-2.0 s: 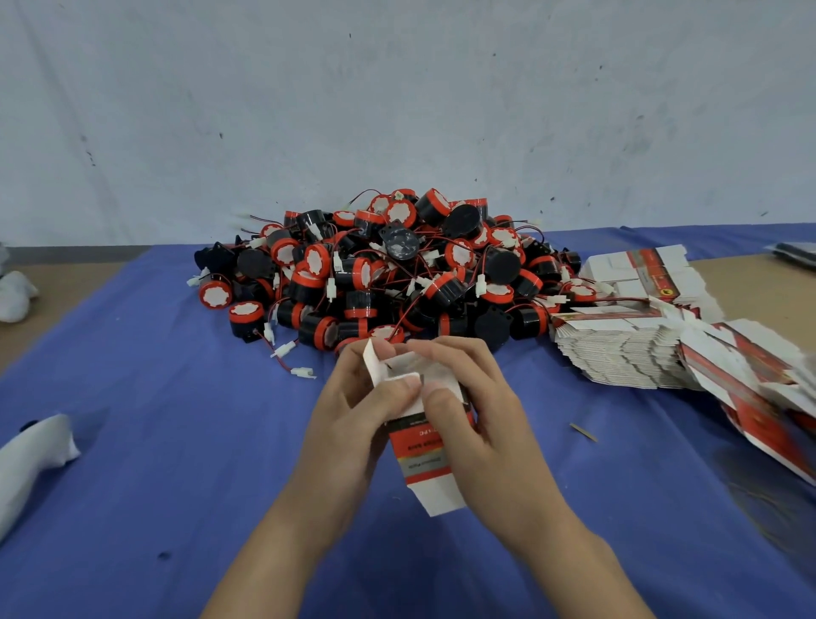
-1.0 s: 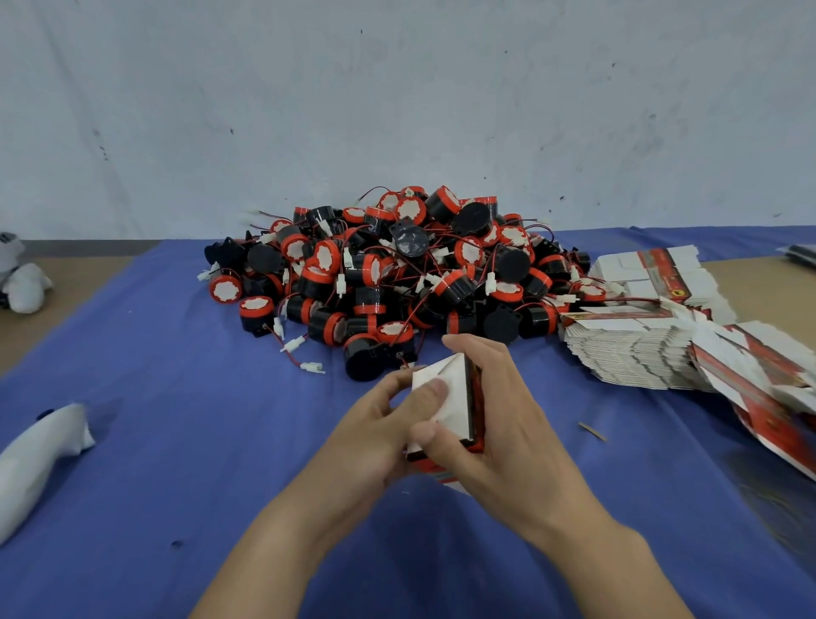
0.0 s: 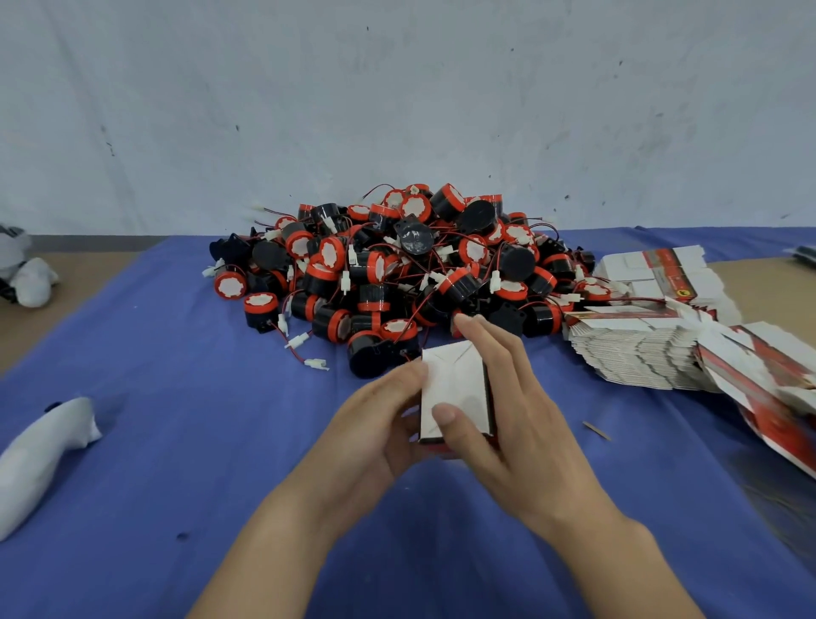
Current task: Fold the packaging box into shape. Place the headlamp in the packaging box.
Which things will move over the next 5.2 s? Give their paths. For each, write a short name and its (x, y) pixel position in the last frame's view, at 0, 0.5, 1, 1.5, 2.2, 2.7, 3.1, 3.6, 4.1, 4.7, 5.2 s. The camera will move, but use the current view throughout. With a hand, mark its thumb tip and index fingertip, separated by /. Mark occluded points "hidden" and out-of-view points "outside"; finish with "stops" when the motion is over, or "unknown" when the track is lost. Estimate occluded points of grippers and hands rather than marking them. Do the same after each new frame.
red and white packaging box: (455, 396) (436, 383) (429, 396) (547, 371) (530, 398) (495, 401) (481, 428) stops
red and black headlamp: (369, 355) (369, 355) (369, 355) (369, 355) (369, 355) (393, 388) (341, 441) (425, 410) (441, 372) (460, 360) (466, 338)
left hand: (428, 362)/(466, 357) (438, 367)/(448, 362) (455, 443)/(475, 415) (432, 387)/(434, 367) (381, 416)/(394, 373) (297, 396)/(325, 389) (293, 368)/(321, 348) (377, 328)/(408, 331) (418, 351)/(436, 354) (396, 341)/(418, 333) (435, 343)/(458, 339)
right hand: (439, 404)/(457, 312) (465, 380)/(445, 324) (451, 397)/(446, 372) (573, 355)/(570, 337) (558, 386)/(556, 368) (518, 402)/(513, 367) (458, 368)/(443, 322) (398, 422)/(403, 367) (453, 367)/(467, 347) (481, 352)/(469, 314) (487, 343)/(484, 299)

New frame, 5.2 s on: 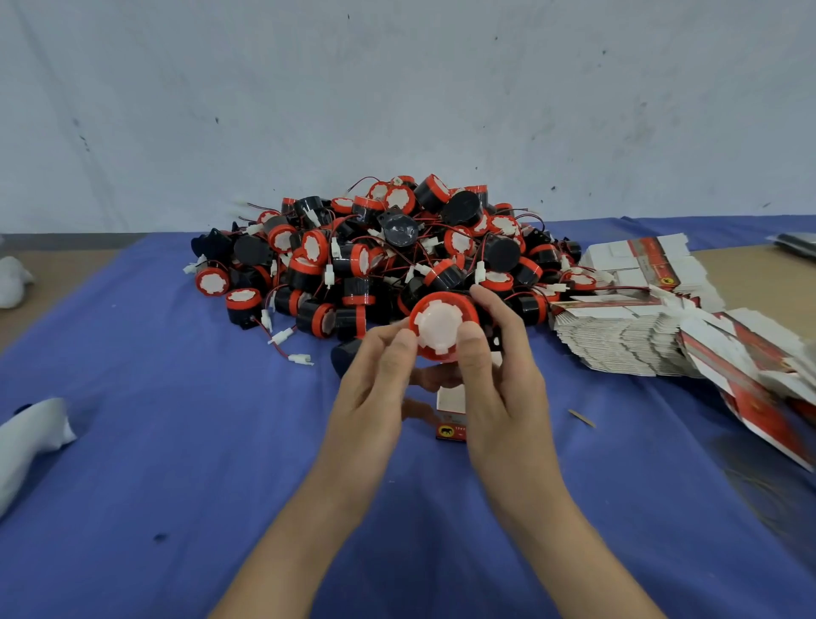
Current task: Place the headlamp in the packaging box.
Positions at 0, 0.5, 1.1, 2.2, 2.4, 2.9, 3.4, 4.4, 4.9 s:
red and white packaging box: (451, 411) (451, 411) (459, 381) (433, 386) (435, 390) (430, 394) (430, 390) (407, 406) (405, 408)
red and black headlamp: (445, 327) (401, 345) (434, 362) (432, 393) (429, 393) (427, 394) (426, 395) (408, 411) hidden
left hand: (414, 332)/(438, 329) (380, 347)/(393, 344) (400, 366)/(422, 352) (413, 397)/(413, 383) (412, 392)/(407, 382) (399, 402)/(398, 388) (398, 407)/(397, 415) (378, 377)/(375, 374) (386, 390)/(385, 378)
right hand: (465, 331)/(464, 287) (569, 294)/(585, 243) (448, 404)/(465, 321) (445, 382)/(445, 366) (448, 380)/(446, 371) (446, 380)/(444, 368) (444, 381)/(444, 370) (444, 367)/(405, 371) (428, 386)/(412, 358)

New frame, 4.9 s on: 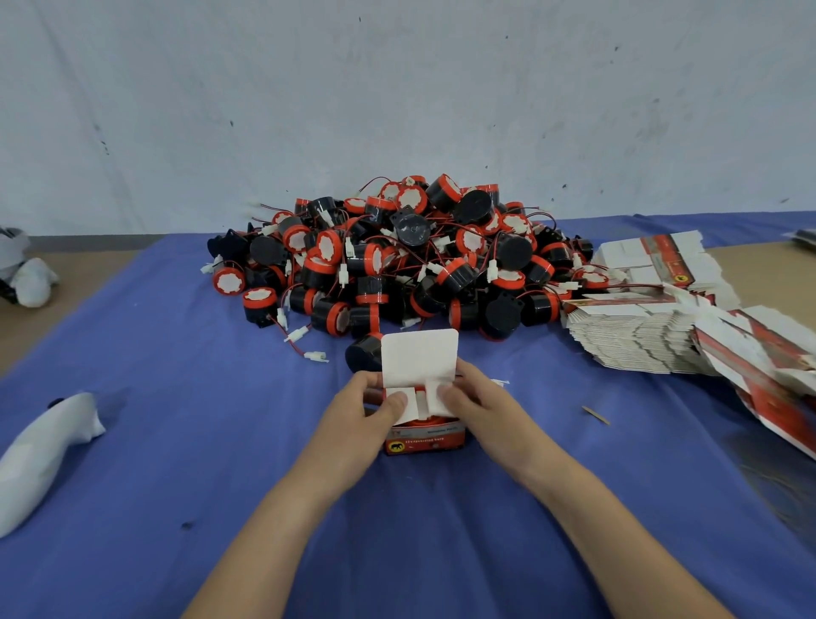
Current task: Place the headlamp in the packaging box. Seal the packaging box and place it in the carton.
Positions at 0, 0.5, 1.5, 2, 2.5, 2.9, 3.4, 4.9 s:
red and white packaging box: (422, 402) (423, 408) (424, 436) (427, 440) (430, 444) (427, 442) (426, 439) outside
left hand: (401, 386)/(400, 374) (401, 386)/(405, 370) (388, 396)/(408, 397) (422, 449)/(433, 419) (418, 434)/(437, 402) (415, 433)/(417, 422) (413, 463)/(415, 436) outside
right hand: (442, 382)/(426, 355) (438, 389)/(431, 371) (427, 466)/(421, 408) (428, 461)/(426, 403) (444, 428)/(426, 402) (441, 432)/(433, 427) (452, 454)/(427, 427) (811, 492)/(736, 455)

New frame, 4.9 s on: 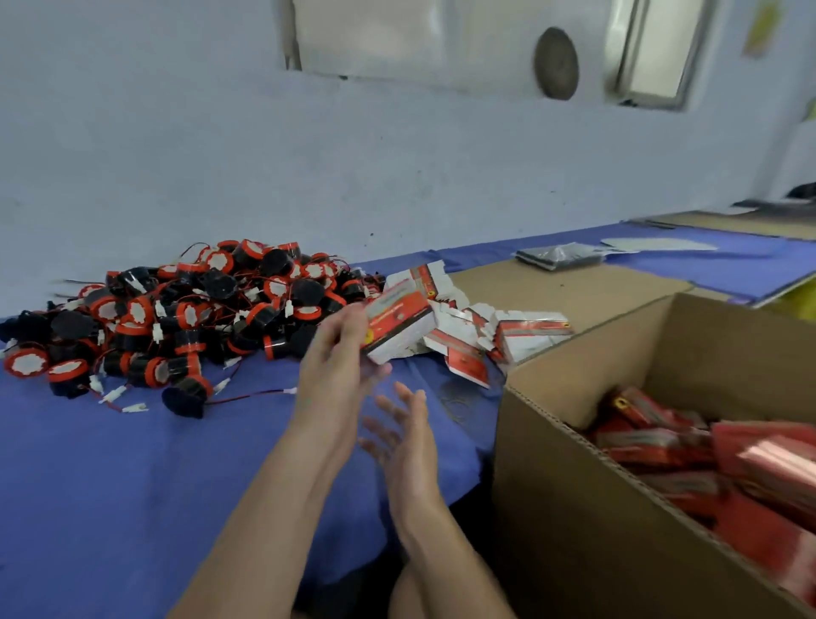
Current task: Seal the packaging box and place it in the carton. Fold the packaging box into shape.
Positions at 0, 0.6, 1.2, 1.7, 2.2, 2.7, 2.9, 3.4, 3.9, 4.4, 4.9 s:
red and white packaging box: hidden hidden (374, 316) (374, 316) (377, 315) (312, 296) (291, 338) (270, 395) (259, 396) (254, 408) (215, 390)
left hand: (364, 307)/(380, 304) (286, 353)/(300, 351) (173, 387)/(177, 375) (176, 393)/(177, 381) (183, 396)/(184, 383) (181, 381)/(188, 371) (193, 374)/(197, 361) (281, 432)/(251, 368) (255, 419)/(228, 361) (246, 442)/(225, 377) (246, 434)/(175, 354)
right hand: (413, 391)/(387, 384) (373, 377)/(364, 367) (324, 366)/(325, 344) (372, 348)/(375, 318) (368, 331)/(370, 323) (345, 254)/(335, 254) (333, 300)/(321, 300) (299, 351)/(284, 328) (293, 364)/(282, 340) (276, 382)/(262, 353) (246, 355)/(226, 351)

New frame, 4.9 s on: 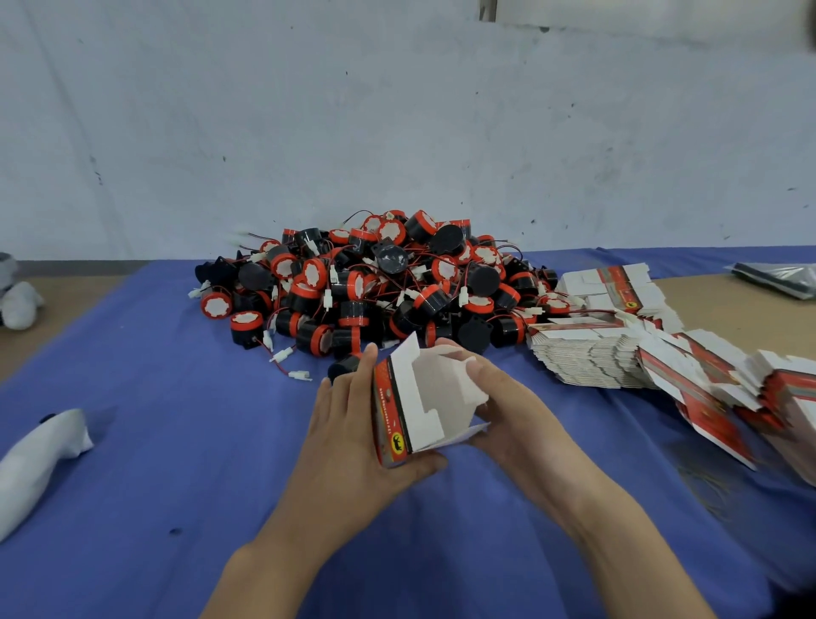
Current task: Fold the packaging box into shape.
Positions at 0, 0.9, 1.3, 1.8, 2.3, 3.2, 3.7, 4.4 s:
red and white packaging box: (425, 401) (437, 388) (423, 392) (406, 397) (425, 406) (426, 429) (410, 439) (432, 429)
left hand: (445, 464)/(372, 337) (371, 344)/(416, 359) unknown
right hand: (466, 360)/(429, 346) (490, 351)/(453, 335) unknown

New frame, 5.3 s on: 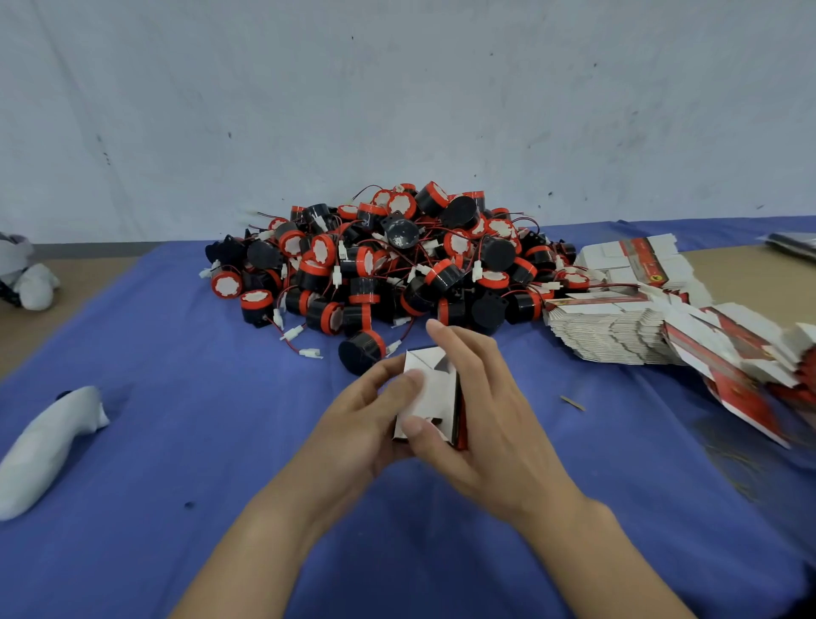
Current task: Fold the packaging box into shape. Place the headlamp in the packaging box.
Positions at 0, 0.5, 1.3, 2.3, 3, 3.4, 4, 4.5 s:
red and white packaging box: (428, 398) (428, 397) (402, 389) (439, 416) stops
red and black headlamp: (362, 351) (362, 351) (362, 351) (359, 342) (509, 332) (517, 323) (472, 344) (489, 367)
left hand: (420, 371)/(440, 359) (422, 368)/(441, 346) (417, 430)/(435, 418) (378, 351)/(349, 329) (513, 376)/(486, 306) (481, 339)/(489, 341) (430, 323)/(445, 326) (459, 353)/(468, 325)
right hand: (402, 414)/(429, 319) (404, 417)/(435, 317) (420, 449)/(416, 387) (511, 356)/(512, 313) (495, 321)/(490, 302) (509, 316)/(516, 288) (506, 330)/(475, 324) (504, 336)/(463, 354)

